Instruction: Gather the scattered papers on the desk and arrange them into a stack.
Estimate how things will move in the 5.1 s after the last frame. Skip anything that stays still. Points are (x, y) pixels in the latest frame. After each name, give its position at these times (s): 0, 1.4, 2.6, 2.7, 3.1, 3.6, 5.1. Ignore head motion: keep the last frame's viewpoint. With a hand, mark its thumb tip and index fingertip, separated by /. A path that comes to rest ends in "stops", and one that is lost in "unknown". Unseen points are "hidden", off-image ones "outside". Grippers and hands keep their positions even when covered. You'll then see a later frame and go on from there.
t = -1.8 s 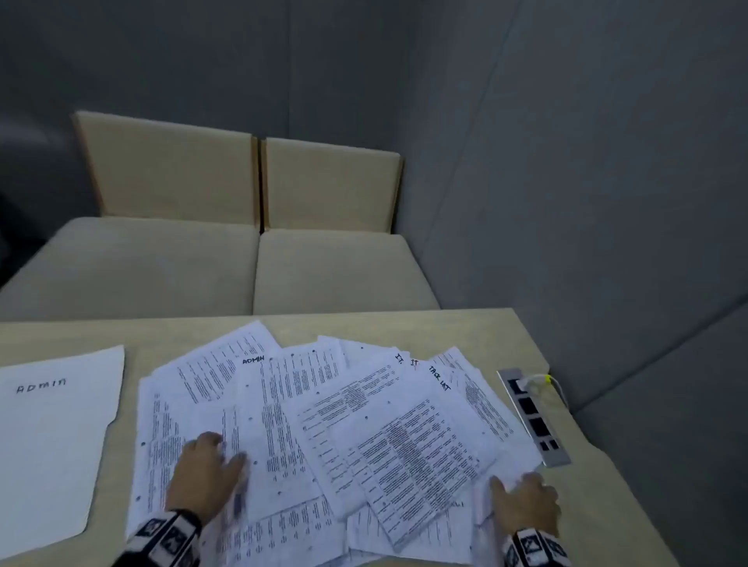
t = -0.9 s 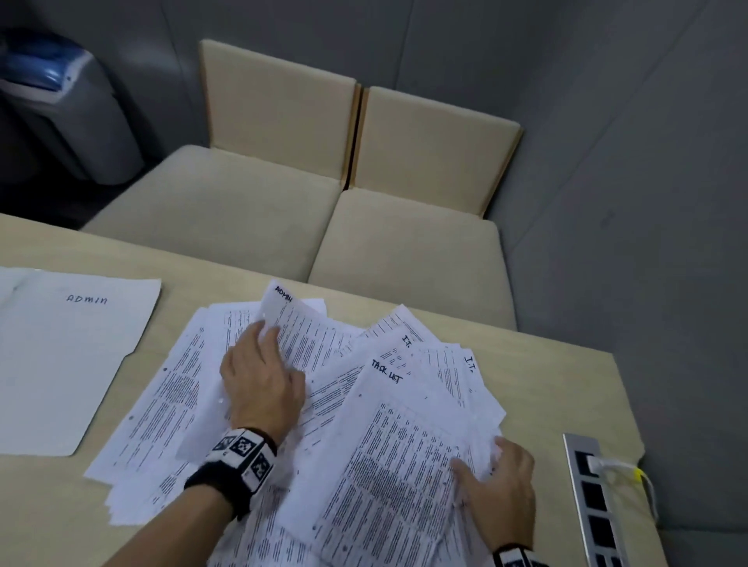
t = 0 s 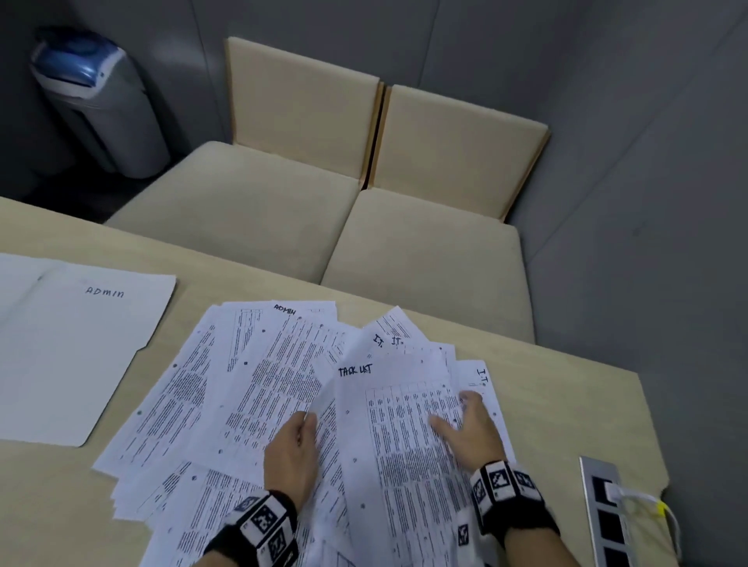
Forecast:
stack of printed papers: (351, 444) (319, 468) (282, 413) (279, 414) (248, 420) (263, 431) (298, 450)
left hand: (310, 413)/(317, 433) (287, 423)/(283, 435) (249, 403)/(242, 394) (247, 405)/(246, 392) (242, 411)/(248, 394) (260, 405)/(234, 385) (222, 424)/(191, 395)
right hand: (430, 416)/(456, 398) (551, 421)/(554, 422) (410, 405)/(418, 401) (414, 399)/(417, 401) (487, 380)/(446, 392) (292, 386)/(297, 337) (383, 448)/(403, 426)

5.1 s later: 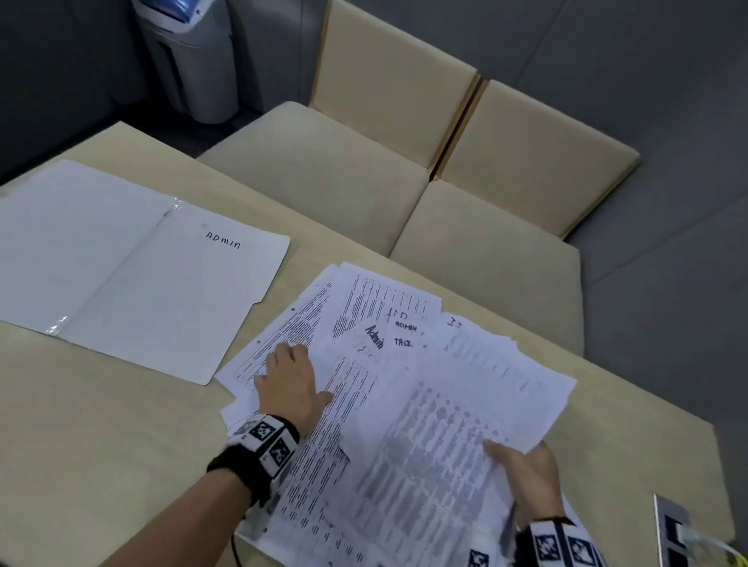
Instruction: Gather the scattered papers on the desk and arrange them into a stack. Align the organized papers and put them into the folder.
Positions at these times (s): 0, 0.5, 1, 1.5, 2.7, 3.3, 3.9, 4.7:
stack of printed papers: (403, 433) (389, 454) (456, 448) (459, 458) (470, 416) (438, 433) (549, 338) (475, 371)
left hand: (334, 392)/(305, 358) (350, 395)/(355, 390) (382, 385)/(353, 382) (381, 403)/(374, 402) (342, 365)/(333, 366) (409, 425)/(415, 405) (437, 346)/(431, 297) (452, 333)/(407, 277)
right hand: (485, 448)/(501, 430) (432, 465)/(432, 455) (548, 477)/(542, 464) (556, 541)/(549, 561) (572, 431)/(560, 422) (486, 451)/(491, 442) (642, 407)/(623, 415) (494, 414)/(499, 390)

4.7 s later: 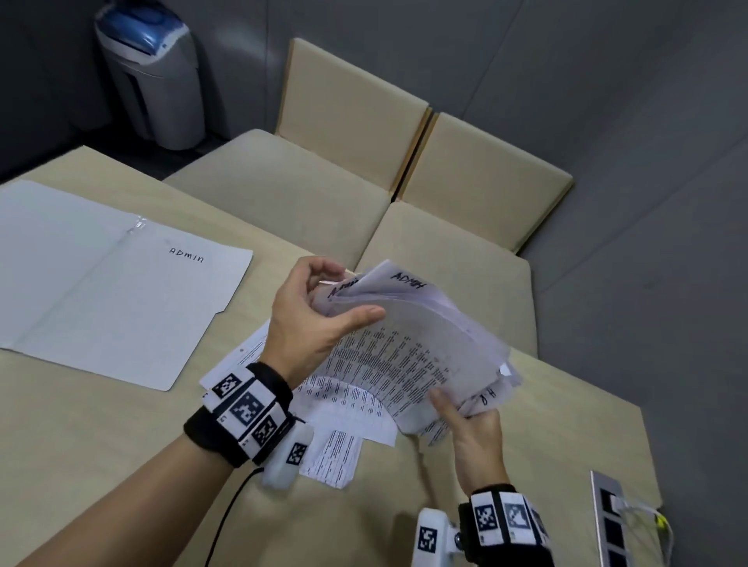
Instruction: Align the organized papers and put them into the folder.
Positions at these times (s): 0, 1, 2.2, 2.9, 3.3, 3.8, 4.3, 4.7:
stack of printed papers: (409, 351) (396, 354) (447, 326) (412, 345) (410, 346) (412, 346) (422, 361) (415, 353)
left hand: (380, 312)/(346, 271) (346, 258)/(336, 252) (381, 361)/(340, 278) (363, 342)/(335, 309) (358, 329)/(333, 303) (307, 281)/(332, 319) (338, 294)/(364, 292) (364, 328)/(354, 312)
right hand: (432, 392)/(437, 372) (426, 396)/(435, 369) (494, 371)/(498, 376) (425, 389)/(444, 362) (429, 394)/(441, 367) (438, 395)/(449, 363) (441, 392)/(449, 366) (446, 364)/(447, 348)

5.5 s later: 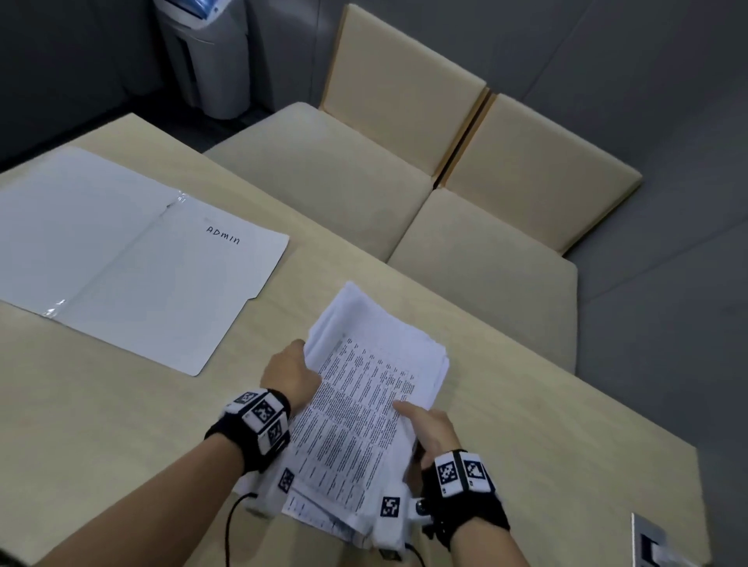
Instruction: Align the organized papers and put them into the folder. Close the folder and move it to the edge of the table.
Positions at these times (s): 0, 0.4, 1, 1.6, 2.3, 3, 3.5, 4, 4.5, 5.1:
stack of printed papers: (360, 409) (467, 304) (436, 329) (433, 334) (430, 352) (337, 373) (214, 286) (235, 325) (308, 381) hidden
white ADMIN folder: (123, 257) (123, 257) (123, 257) (123, 257) (123, 257) (123, 257) (136, 264) (140, 276) (199, 317) (278, 362)
left hand: (318, 376)/(308, 353) (377, 319)/(365, 289) (398, 330)/(373, 286) (396, 314)/(374, 267) (378, 355)/(366, 307) (292, 349)/(286, 333) (17, 239)/outside (39, 258)/(13, 229) (110, 260)/(132, 265) (229, 359)/(231, 305)
right hand: (396, 404)/(404, 409) (472, 370)/(478, 348) (479, 339)/(530, 303) (487, 345)/(566, 308) (427, 386)/(451, 363) (373, 380)/(372, 373) (230, 297)/(254, 296) (253, 347)/(260, 340) (327, 407)/(337, 400) (368, 362)/(327, 378)

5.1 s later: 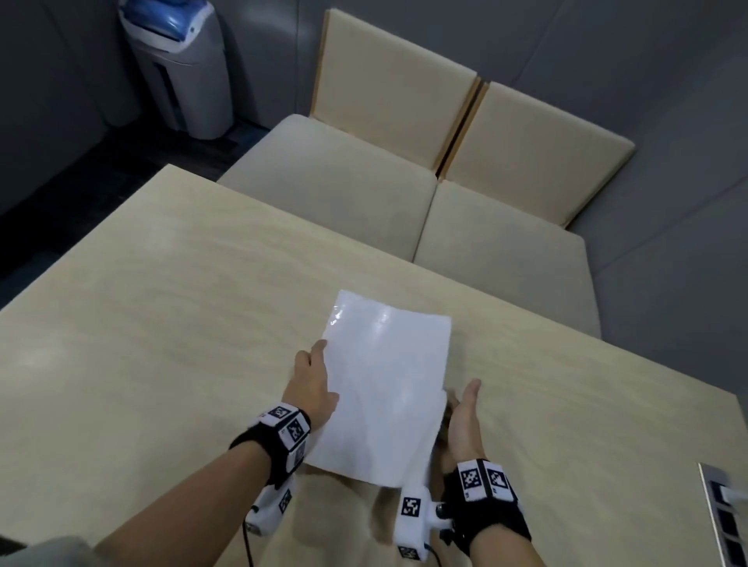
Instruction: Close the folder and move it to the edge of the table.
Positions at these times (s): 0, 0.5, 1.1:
white ADMIN folder: (380, 388) (358, 359) hidden
left hand: (338, 394)/(323, 342) (308, 371)/(313, 344) unknown
right hand: (470, 376)/(424, 394) (407, 370)/(393, 373) unknown

